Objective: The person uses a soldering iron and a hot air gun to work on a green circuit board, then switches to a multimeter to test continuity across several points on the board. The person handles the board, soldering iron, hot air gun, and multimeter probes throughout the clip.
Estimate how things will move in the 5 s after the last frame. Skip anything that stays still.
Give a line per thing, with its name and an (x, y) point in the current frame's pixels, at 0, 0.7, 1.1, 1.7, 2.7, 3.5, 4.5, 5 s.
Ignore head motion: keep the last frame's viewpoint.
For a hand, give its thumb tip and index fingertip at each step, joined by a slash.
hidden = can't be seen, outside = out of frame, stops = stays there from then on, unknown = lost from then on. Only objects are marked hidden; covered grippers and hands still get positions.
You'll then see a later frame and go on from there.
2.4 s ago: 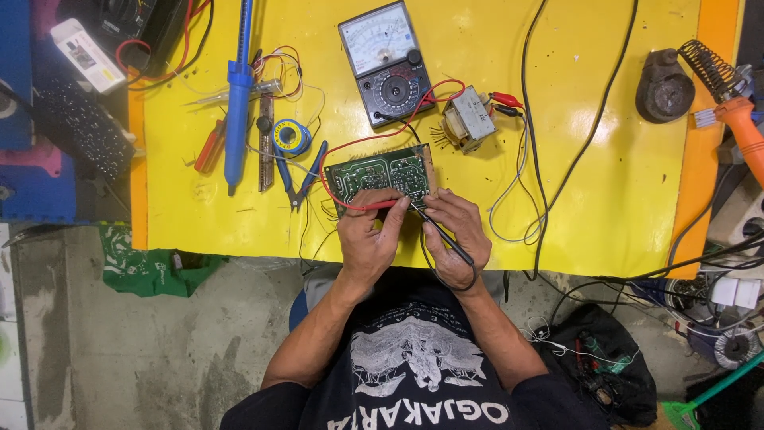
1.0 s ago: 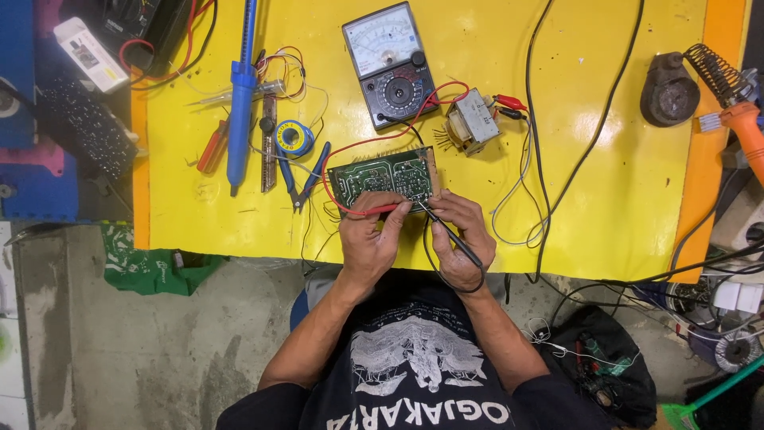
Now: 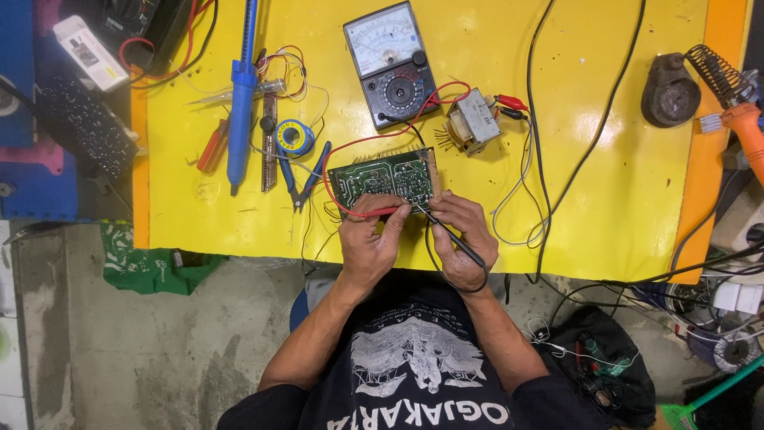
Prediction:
green circuit board: (384, 182) (386, 189) (384, 187) (388, 189) (405, 185) (394, 192) stops
red multimeter probe: (382, 211) (384, 220) (380, 217) (348, 241) (370, 222) (392, 265) stops
black multimeter probe: (457, 241) (459, 243) (485, 236) (462, 243) (474, 247) (452, 262) stops
left hand: (408, 206)/(404, 206) (409, 215)/(406, 214) (404, 213)/(402, 212) (370, 228)/(368, 226) (390, 212)/(386, 206) (389, 235)/(371, 219) stops
right hand: (433, 223)/(434, 214) (433, 228)/(434, 217) (457, 222)/(451, 210) (431, 209)/(447, 214) (440, 219)/(457, 192) (412, 230)/(435, 202) stops

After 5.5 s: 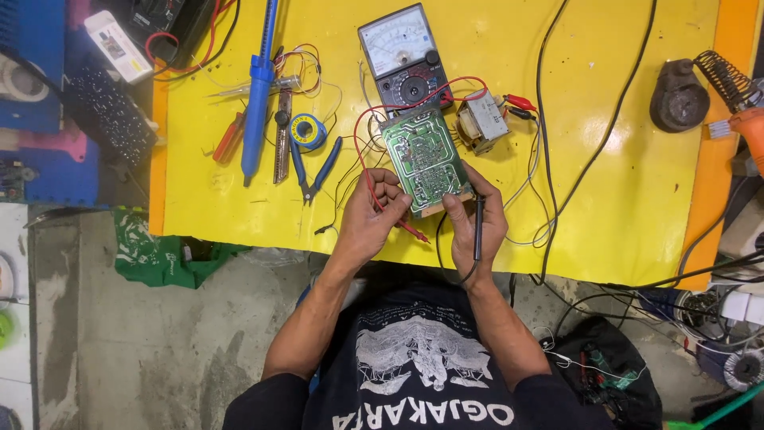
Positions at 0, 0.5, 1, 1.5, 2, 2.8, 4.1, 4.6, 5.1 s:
green circuit board: (426, 161) (425, 154) (409, 162) (405, 163) (417, 159) stops
black multimeter probe: (479, 228) (479, 221) (450, 238) (446, 237) (463, 233) (534, 221) (468, 193) stops
blue desoldering pump with yellow cap: (261, 79) (261, 79) (261, 79) (261, 79) (261, 79) (260, 79) (369, 249) (433, 281) (319, 187)
orange soldering iron: (751, 125) (751, 125) (751, 125) (751, 125) (751, 125) hidden (647, 210) (438, 243) (510, 217)
left hand: (407, 196)/(394, 179) (408, 186)/(396, 170) (392, 200)/(381, 182) (392, 204)/(382, 185) (396, 201)/(388, 183) (262, 157)/(263, 146) (378, 252)/(369, 240) (413, 276)/(418, 275) (368, 217)/(370, 176)
right hand: (447, 196)/(468, 172) (450, 187)/(471, 166) (419, 202)/(445, 180) (416, 205)/(439, 184) (434, 196)/(456, 175) (521, 180)/(531, 170) (668, 242)/(673, 217) (459, 277)/(450, 249) (517, 213)/(518, 211)

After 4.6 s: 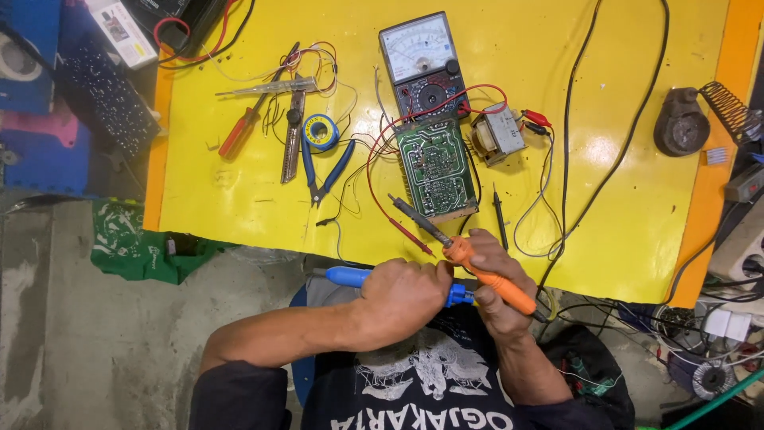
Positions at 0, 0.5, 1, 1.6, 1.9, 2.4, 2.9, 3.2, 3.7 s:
blue desoldering pump with yellow cap: (451, 293) (348, 195) (297, 197) (296, 199) (299, 205) (308, 219) (326, 219) (208, 215) (280, 117)
orange soldering iron: (466, 257) (528, 232) (514, 229) (512, 220) (512, 213) (512, 217) (512, 218) (578, 231) (751, 229)
left hand: (426, 286)/(432, 285) (397, 228)/(397, 185) (294, 208)/(308, 166) (281, 226)/(308, 160) (295, 237)/(313, 168) (305, 259)/(315, 181) (328, 254)/(336, 180) (194, 251)/(199, 182) (287, 122)/(247, 89)
right hand: (481, 291)/(472, 262) (536, 228)/(535, 226) (517, 225)/(519, 220) (514, 212)/(514, 209) (514, 205)/(515, 200) (511, 211)/(514, 206) (513, 213)/(518, 209) (585, 227)/(587, 219) outside/(754, 233)

